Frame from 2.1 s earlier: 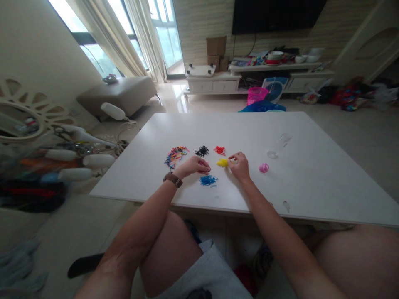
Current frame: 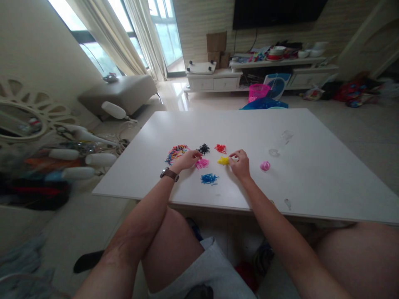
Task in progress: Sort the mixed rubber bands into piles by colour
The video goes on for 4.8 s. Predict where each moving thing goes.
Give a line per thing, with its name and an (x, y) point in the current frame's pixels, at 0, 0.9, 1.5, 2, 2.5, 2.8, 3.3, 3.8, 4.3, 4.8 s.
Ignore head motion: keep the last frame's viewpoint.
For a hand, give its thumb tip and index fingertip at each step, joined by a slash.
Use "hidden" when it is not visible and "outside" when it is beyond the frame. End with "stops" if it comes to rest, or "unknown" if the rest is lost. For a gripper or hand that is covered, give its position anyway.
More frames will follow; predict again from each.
small bunch of mixed-colour rubber bands: hidden hidden hidden hidden hidden hidden (167, 154) (179, 159) (172, 153) (175, 154)
left hand: (198, 159)/(203, 158) (178, 151)/(180, 150) (174, 161)/(174, 159) (174, 156)/(173, 157) (174, 152)/(172, 153) (176, 150)/(174, 147) (172, 149)/(172, 148) (182, 165)/(180, 164) (176, 149)/(176, 147) (182, 158)/(180, 158)

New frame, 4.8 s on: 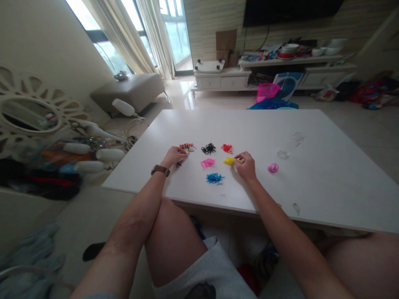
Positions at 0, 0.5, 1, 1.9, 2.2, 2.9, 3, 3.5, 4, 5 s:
small bunch of mixed-colour rubber bands: (181, 152) (185, 153) (182, 151) (173, 151) hidden hidden hidden hidden hidden (169, 153)
left hand: (188, 157)/(186, 156) (188, 157)/(187, 156) (185, 147)/(186, 145) (177, 142)/(173, 146) (175, 152)/(174, 153) (173, 155)/(172, 157) (172, 155)/(171, 156) (175, 156)/(173, 156) (174, 155)/(173, 156) (172, 150)/(169, 149)

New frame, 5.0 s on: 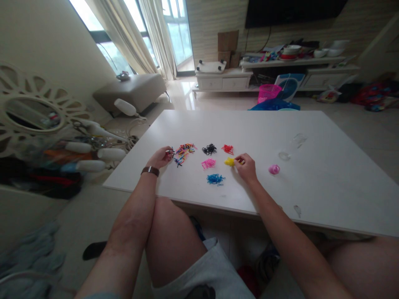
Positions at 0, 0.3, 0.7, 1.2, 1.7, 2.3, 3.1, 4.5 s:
small bunch of mixed-colour rubber bands: (170, 153) (171, 154) (170, 153) hidden hidden hidden (222, 161) (211, 153)
left hand: (173, 150)/(170, 150) (174, 151)/(170, 151) (172, 149)/(175, 151) (170, 150)/(172, 151) (174, 155)/(173, 156) (206, 146)/(207, 150) (227, 164)/(228, 163) (213, 148)/(218, 150)
right hand: (235, 161)/(235, 162) (235, 161)/(235, 162) (236, 161)/(235, 162) (236, 161)/(235, 162) (236, 161)/(235, 162) (236, 160)/(235, 162) (227, 163)/(222, 160) (225, 175)/(223, 175)

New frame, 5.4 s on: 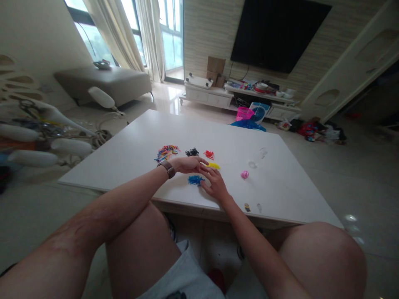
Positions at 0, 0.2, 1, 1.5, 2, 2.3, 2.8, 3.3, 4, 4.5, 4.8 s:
small bunch of mixed-colour rubber bands: (201, 165) (201, 165) (198, 157) hidden hidden hidden hidden hidden hidden hidden hidden
left hand: (202, 172)/(211, 166) (203, 172)/(210, 166) (193, 162)/(200, 162) (174, 145)/(175, 144) (169, 156)/(165, 154) (166, 162)/(165, 160) (168, 157)/(165, 156) (171, 159)/(170, 157) (197, 165)/(197, 165) stops
right hand: (201, 181)/(197, 170) (203, 180)/(200, 168) (213, 173)/(210, 166) (214, 157)/(213, 157) (216, 163)/(213, 160) (217, 165)/(214, 162) (217, 165)/(215, 163) (216, 165)/(214, 164) (202, 176)/(198, 166) stops

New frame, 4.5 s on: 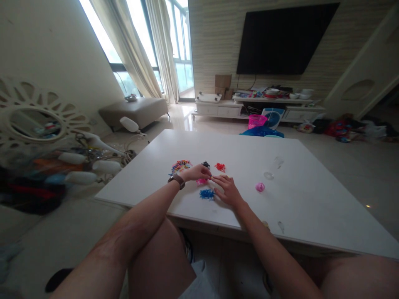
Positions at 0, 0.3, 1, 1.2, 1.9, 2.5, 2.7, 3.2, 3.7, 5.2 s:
left hand: (211, 180)/(210, 179) (212, 180)/(211, 179) (213, 178)/(213, 177) (212, 176)/(212, 176) (211, 176)/(210, 174) (215, 179)/(215, 178) (214, 178)/(215, 176) (213, 178)/(212, 176) (214, 179)/(214, 177) (213, 189)/(215, 191)
right hand: (214, 189)/(210, 179) (215, 188)/(210, 179) (220, 183)/(215, 180) (226, 180)/(221, 178) (227, 179)/(225, 181) (221, 184)/(216, 177) (230, 179)/(226, 175) (229, 180)/(225, 176) (219, 187)/(214, 178) (231, 178)/(227, 176)

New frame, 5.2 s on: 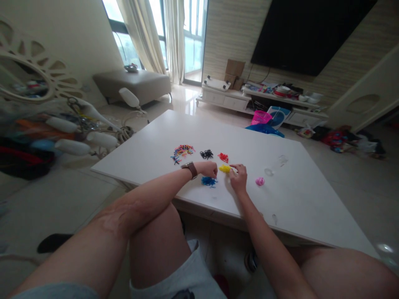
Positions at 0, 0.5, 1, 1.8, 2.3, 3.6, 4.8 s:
left hand: (213, 178)/(214, 179) (200, 153)/(199, 155) unknown
right hand: (232, 170)/(229, 167) (233, 171)/(231, 168) (234, 171)/(232, 168) (234, 171)/(232, 169) (234, 171)/(232, 170) (234, 172)/(232, 170) (221, 173)/(221, 171)

